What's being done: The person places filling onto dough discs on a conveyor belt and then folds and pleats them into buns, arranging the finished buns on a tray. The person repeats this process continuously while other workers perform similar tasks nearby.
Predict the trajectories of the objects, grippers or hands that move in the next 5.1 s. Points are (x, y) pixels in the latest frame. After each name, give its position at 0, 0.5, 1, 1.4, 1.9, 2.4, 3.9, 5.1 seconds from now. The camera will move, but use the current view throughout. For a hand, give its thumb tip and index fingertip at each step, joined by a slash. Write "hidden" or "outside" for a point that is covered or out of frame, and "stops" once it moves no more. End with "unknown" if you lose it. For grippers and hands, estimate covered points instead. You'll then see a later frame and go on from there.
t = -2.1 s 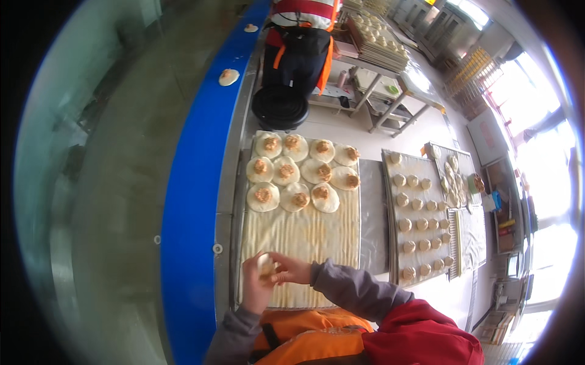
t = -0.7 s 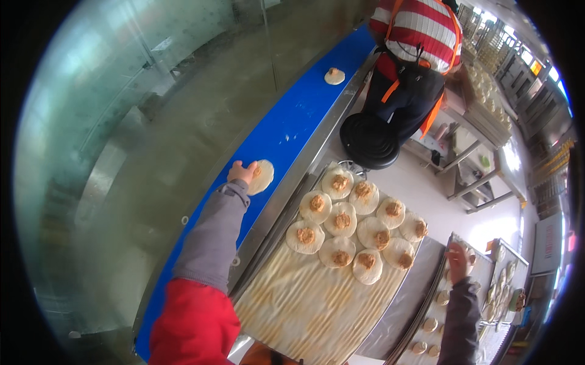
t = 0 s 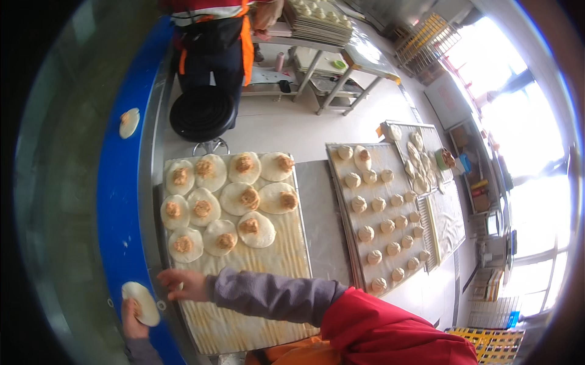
filled dough disc / pleated bun: (141, 303) (360, 218) (398, 183) (398, 183) (399, 182) (399, 182) (399, 182) (391, 187)
dough disc with filling: (129, 122) (129, 122) (129, 122) (133, 258) (145, 314) (166, 348) (382, 158) (378, 156)
dough disc with filling: (256, 229) (256, 229) (256, 229) (256, 229) (256, 229) (257, 228) (398, 154) (395, 155)
left hand: (132, 299)/(136, 290) (323, 255)/(316, 230) (132, 267)/(127, 260) (123, 256)/(114, 261) (155, 312)/(139, 308) (152, 340)/(160, 330) (384, 155)/(380, 152) (382, 233)/(379, 226)
right hand: (175, 296)/(161, 279) (357, 219)/(350, 213) (396, 180)/(398, 178) (374, 165)/(371, 158) (297, 189)/(294, 183) (251, 224)/(262, 209) (402, 165)/(402, 156) (387, 188)/(390, 179)

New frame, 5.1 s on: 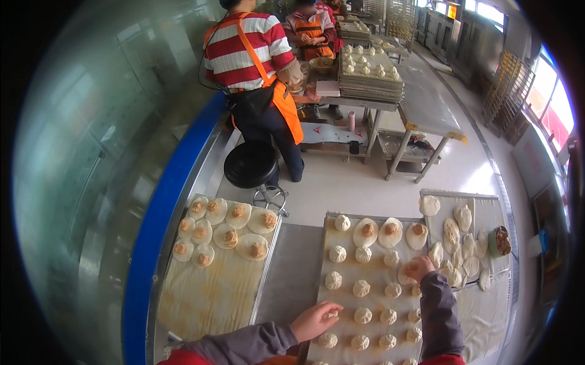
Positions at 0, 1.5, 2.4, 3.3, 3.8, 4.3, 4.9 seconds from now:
filled dough disc / pleated bun: (409, 272) (202, 328) (207, 347) outside outside outside outside
left hand: (338, 318)/(341, 310) (205, 330)/(214, 327) (226, 353)/(233, 348) outside/(274, 364) outside outside outside
right hand: (405, 273)/(414, 262) (221, 330)/(224, 324) (204, 345)/(205, 341) outside outside outside outside

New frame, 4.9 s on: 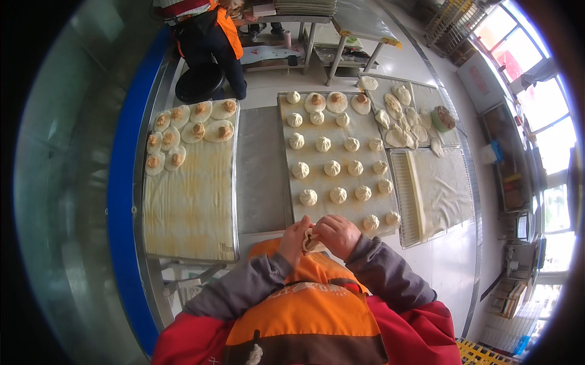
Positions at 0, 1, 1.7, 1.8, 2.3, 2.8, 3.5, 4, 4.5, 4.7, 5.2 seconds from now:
filled dough disc / pleated bun: (311, 240) (322, 233) (320, 235) (325, 229) (349, 203) (365, 123) stops
pleated bun: (352, 144) (352, 144) (352, 144) (352, 144) (352, 144) (352, 144) (347, 149) (339, 148) stops
left hand: (307, 221)/(317, 227) (316, 214)/(327, 223) (317, 211)/(329, 229) (318, 211)/(330, 222) (338, 184)/(349, 185) (257, 203)/(258, 201) (269, 203)/(271, 202) (274, 204)/(272, 200) (271, 200)/(268, 201) (269, 196)/(269, 200) (267, 195)/(268, 195)
right hand: (317, 237)/(316, 229) (332, 232)/(335, 227) (330, 234)/(329, 228) (334, 231)/(335, 225) (359, 200)/(355, 177) (361, 128)/(362, 113) (349, 157)/(341, 143) (394, 198)/(394, 196) (385, 203)/(386, 203) (384, 203)/(385, 205) (385, 207)/(380, 211)

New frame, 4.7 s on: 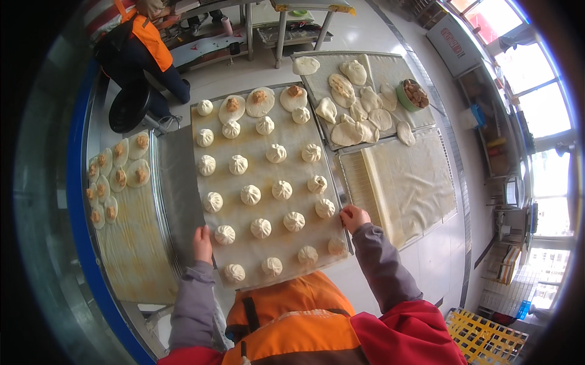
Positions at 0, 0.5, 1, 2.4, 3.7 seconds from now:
loosely pleated bun: (317, 184) (317, 184) (317, 184) (317, 184) (388, 247)
cloth-lined wire tray of buns: (266, 182) (262, 184) (275, 197) (418, 187) (422, 190)
left hand: (206, 227)/(209, 229) (202, 227)/(206, 225) (197, 235)/(198, 228) (376, 167)/(372, 165) (399, 226)/(408, 237)
right hand: (340, 213)/(342, 213) (342, 215)/(338, 220) (352, 244)/(346, 244) (414, 253)/(409, 250) (413, 254)/(414, 243)

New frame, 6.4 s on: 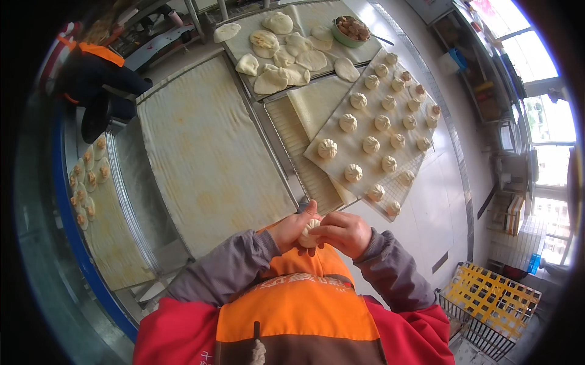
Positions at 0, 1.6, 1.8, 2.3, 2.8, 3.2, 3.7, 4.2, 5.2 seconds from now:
loosely pleated bun: (310, 233) (337, 211) (363, 207) (404, 165) (410, 163) hidden hidden hidden hidden
plain dough disc: hidden hidden hidden hidden (48, 143) (48, 143) (48, 143) (48, 143) (69, 264)
left hand: (311, 201)/(325, 231) (328, 182)/(349, 199) (361, 174)/(370, 178) (291, 171)/(307, 181) (292, 184)/(307, 189) (281, 194)/(293, 193) (78, 240)/(80, 234) (75, 213)/(75, 215) (106, 250)/(101, 243)
right hand: (323, 238)/(315, 230) (347, 226)/(352, 199) (367, 216)/(377, 187) (403, 170)/(412, 157) (425, 167)/(428, 157) (429, 148)/(428, 142) (296, 146)/(293, 139) (184, 199)/(188, 189) (116, 248)/(116, 234)

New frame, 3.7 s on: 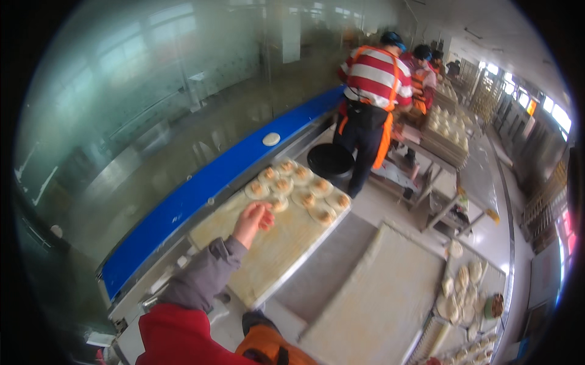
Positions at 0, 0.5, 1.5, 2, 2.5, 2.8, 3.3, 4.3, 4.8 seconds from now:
plain dough disc: (271, 139) (271, 139) (258, 219) (427, 307) (452, 265) stops
dough disc with filling: hidden hidden (319, 107) (319, 107) (319, 107) (319, 107) (319, 107) (228, 176) (200, 180)
left hand: (263, 207)/(269, 209) (244, 166)/(240, 165) (262, 246)/(266, 238) (279, 253)/(282, 253) (260, 265)/(264, 267) (254, 246)/(257, 244) (245, 156)/(246, 159) (229, 180)/(228, 169) (203, 194)/(205, 184)
right hand: (423, 354)/(424, 349) (355, 316)/(360, 313) (268, 258)/(276, 252) (421, 318)/(425, 314) (449, 274)/(448, 274) (443, 283)/(445, 280) (371, 323)/(373, 321) (334, 319)/(334, 318) (317, 295)/(318, 293)

